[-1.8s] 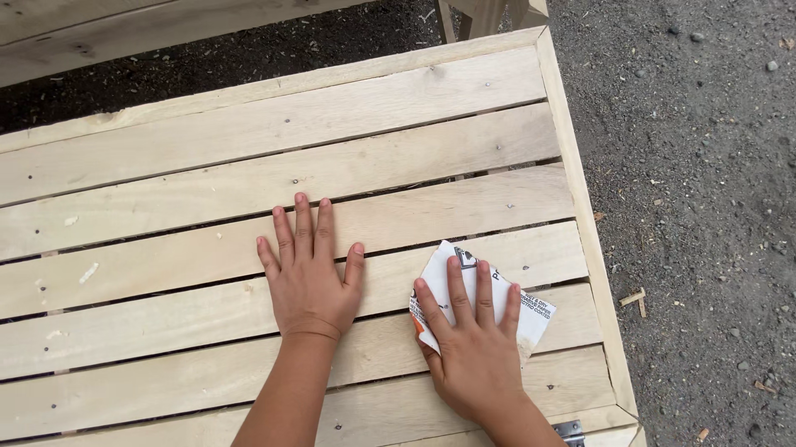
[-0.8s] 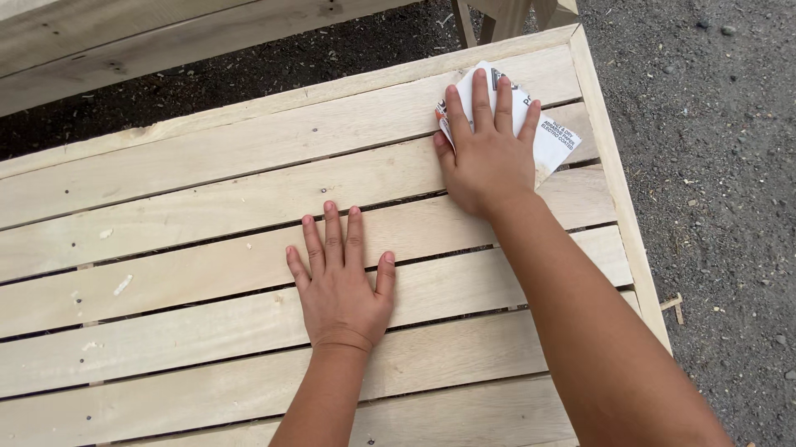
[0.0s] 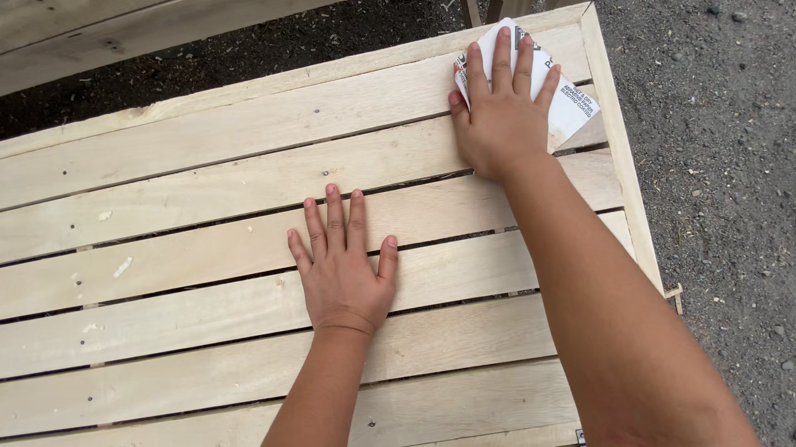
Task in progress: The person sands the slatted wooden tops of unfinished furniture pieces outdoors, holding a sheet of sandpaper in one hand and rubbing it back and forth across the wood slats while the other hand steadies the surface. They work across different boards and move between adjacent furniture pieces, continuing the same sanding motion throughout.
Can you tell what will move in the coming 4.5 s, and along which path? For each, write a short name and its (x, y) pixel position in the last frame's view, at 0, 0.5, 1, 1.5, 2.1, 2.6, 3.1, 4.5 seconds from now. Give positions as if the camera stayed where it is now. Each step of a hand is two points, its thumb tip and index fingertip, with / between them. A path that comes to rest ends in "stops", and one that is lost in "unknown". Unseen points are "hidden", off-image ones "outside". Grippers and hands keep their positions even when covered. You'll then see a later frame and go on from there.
folded sandpaper sheet with white printed backing: (522, 88) (522, 227) (554, 306) (498, 123) (499, 100) (544, 271) (535, 246) (565, 207)
left hand: (391, 236)/(353, 190) (392, 239)/(356, 192) (387, 215)/(345, 176) (414, 216)/(381, 176) (417, 222)/(390, 179) (417, 223)/(390, 179) (416, 216)/(390, 175) (412, 218)/(386, 177)
right hand: (449, 94)/(468, 41) (455, 248)/(463, 191) (485, 331)/(492, 272) (431, 137)/(436, 83) (427, 109)/(436, 56) (478, 301)/(496, 231) (467, 280)/(480, 214) (494, 227)/(509, 168)

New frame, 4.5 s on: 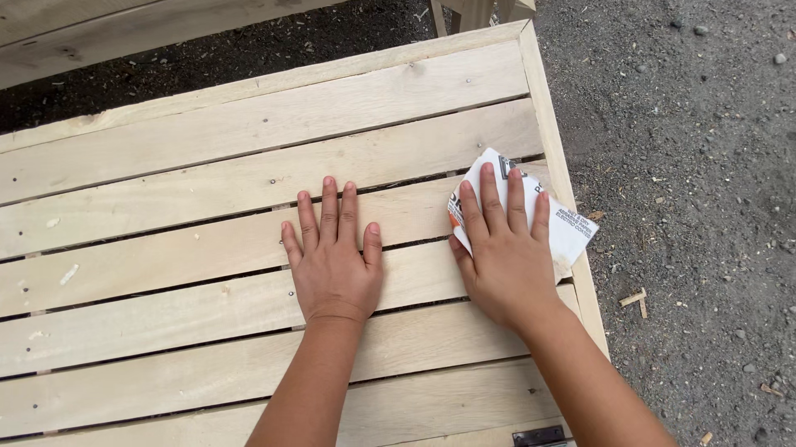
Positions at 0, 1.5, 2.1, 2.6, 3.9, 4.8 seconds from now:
folded sandpaper sheet with white printed backing: (517, 216) (549, 272) (502, 207) (431, 120) (424, 204) (401, 206)
left hand: (373, 226)/(348, 185) (364, 224)/(340, 184) (367, 223)/(344, 183) (362, 215)/(330, 176) (322, 206)/(281, 163) (333, 210)/(303, 159)
right hand: (451, 236)/(465, 178) (487, 298)/(500, 238) (436, 232)/(448, 174) (355, 126)/(376, 64) (361, 217)/(370, 165) (341, 191)/(367, 148)

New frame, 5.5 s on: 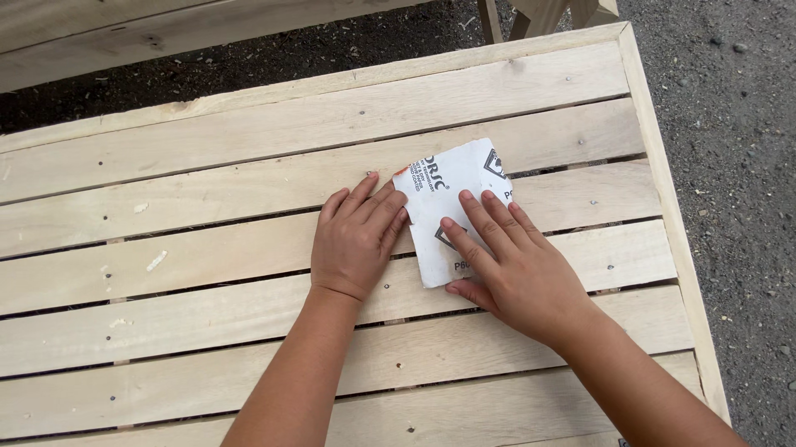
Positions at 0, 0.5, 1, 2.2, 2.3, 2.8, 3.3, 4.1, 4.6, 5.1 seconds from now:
folded sandpaper sheet with white printed backing: (455, 211) (458, 243) (433, 155) (449, 220) (454, 237) (493, 220) (552, 162) (493, 147) (487, 127) (484, 158)
left hand: (405, 211)/(403, 197) (388, 211)/(375, 164) (400, 215)/(373, 158) (454, 272)/(474, 243) (458, 268)/(475, 245) (411, 223)/(384, 172) (415, 219)/(383, 172) stops
right hand: (450, 291)/(443, 225) (464, 291)/(451, 222) (433, 181)/(429, 155) (485, 322)/(496, 219) (466, 307)/(480, 218) (464, 265)/(467, 204) (474, 171)/(516, 130) (434, 176)/(438, 132) (437, 172)/(450, 125) (434, 200)/(436, 154)

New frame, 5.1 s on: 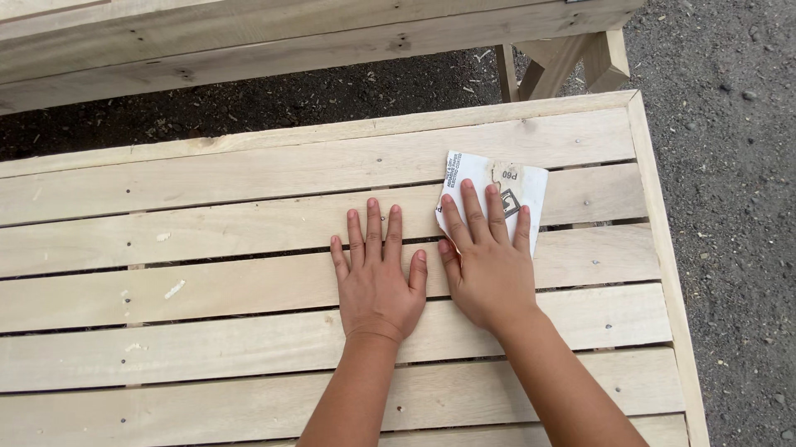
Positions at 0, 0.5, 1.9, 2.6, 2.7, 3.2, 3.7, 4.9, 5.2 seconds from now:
folded sandpaper sheet with white printed backing: (493, 204) (492, 254) (484, 246) (623, 195) (638, 201) (658, 210) (668, 214) (463, 192) (458, 230)
left hand: (421, 251)/(394, 207) (423, 250)/(395, 205) (419, 250)/(391, 206) (405, 255)/(387, 212) (405, 256)/(388, 212) (398, 256)/(384, 213) (394, 252)/(382, 208) (383, 254)/(352, 211) (386, 257)/(354, 212)
right hand: (442, 240)/(446, 195) (442, 291)/(443, 240) (424, 282)/(433, 232) (550, 195)/(576, 157) (566, 188)/(606, 155) (595, 198)/(629, 165) (606, 209)/(633, 174) (405, 217)/(417, 171) (401, 252)/(408, 203)

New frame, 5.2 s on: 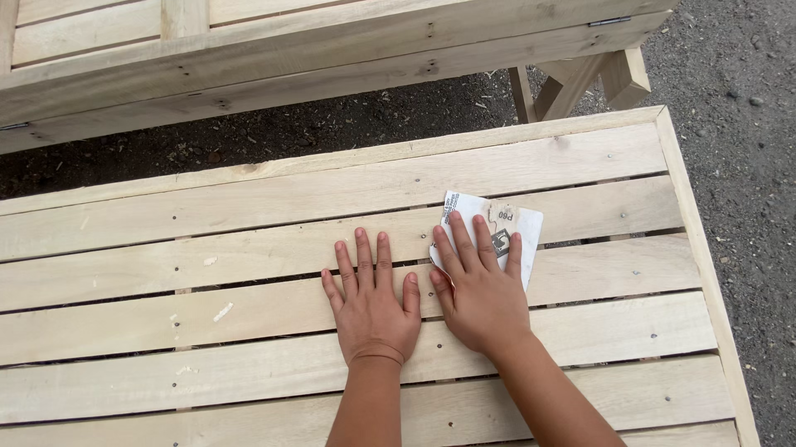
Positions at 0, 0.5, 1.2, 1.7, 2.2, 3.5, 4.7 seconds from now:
folded sandpaper sheet with white printed backing: (486, 245) (482, 245) (477, 173) (501, 286) (484, 188) (479, 143) (634, 181)
left hand: (414, 273)/(381, 230) (416, 262)/(385, 216) (422, 256)/(393, 210) (422, 252)/(393, 208) (423, 250)/(390, 205) (421, 251)/(390, 207) (399, 249)/(379, 208)
right hand: (430, 268)/(435, 219) (421, 276)/(426, 225) (419, 196)/(426, 151) (446, 324)/(445, 270) (429, 215)/(437, 163) (412, 157)/(428, 106) (563, 169)/(599, 137)

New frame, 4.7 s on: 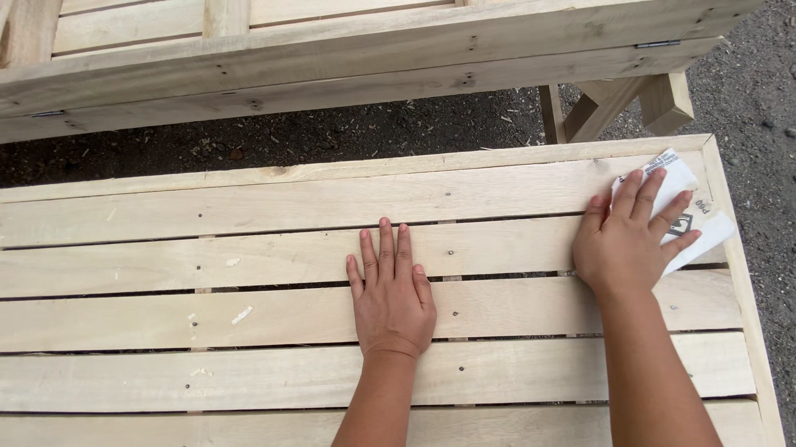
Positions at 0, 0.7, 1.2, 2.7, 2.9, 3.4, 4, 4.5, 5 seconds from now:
folded sandpaper sheet with white printed backing: (665, 214) (524, 186) (571, 156) (537, 153) (540, 155) (554, 145) (677, 135) (530, 198) (471, 208)
left hand: (419, 266)/(402, 223) (414, 254)/(387, 212) (416, 233)/(398, 188) (421, 234)/(401, 188) (420, 236)/(402, 193) (422, 234)/(403, 188) (415, 238)/(397, 192) (402, 240)/(383, 195) (401, 240)/(381, 198)
right hand: (592, 196)/(630, 166) (458, 188)/(492, 146) (499, 143)/(518, 132) (496, 165)/(496, 136) (502, 161)/(506, 139) (521, 171)/(517, 141) (624, 146)/(640, 112) (491, 231)/(501, 185) (452, 250)/(452, 209)

